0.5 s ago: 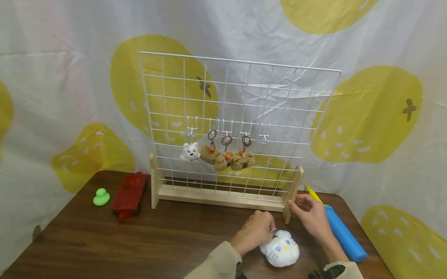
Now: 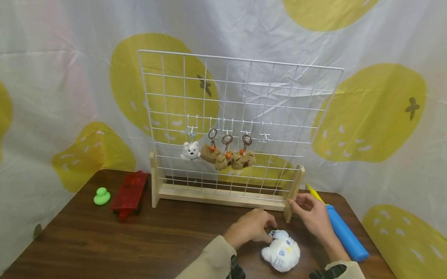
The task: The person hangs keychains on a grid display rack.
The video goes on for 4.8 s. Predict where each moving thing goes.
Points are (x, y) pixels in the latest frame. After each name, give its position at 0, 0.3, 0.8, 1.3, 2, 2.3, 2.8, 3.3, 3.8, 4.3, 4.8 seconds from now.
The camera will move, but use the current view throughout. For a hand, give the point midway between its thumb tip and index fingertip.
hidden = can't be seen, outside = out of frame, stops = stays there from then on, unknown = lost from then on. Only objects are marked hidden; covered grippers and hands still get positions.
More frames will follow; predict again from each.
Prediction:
white plush cat keychain: (283, 253) (282, 252) (280, 248) (275, 241) (275, 216) (274, 214) (276, 202) (280, 184) (276, 169) (273, 168) (270, 166)
left hand: (274, 230) (272, 230) (270, 222) (271, 212) (275, 198) (274, 191) (273, 176) (273, 159) (269, 144) (267, 143) (262, 149)

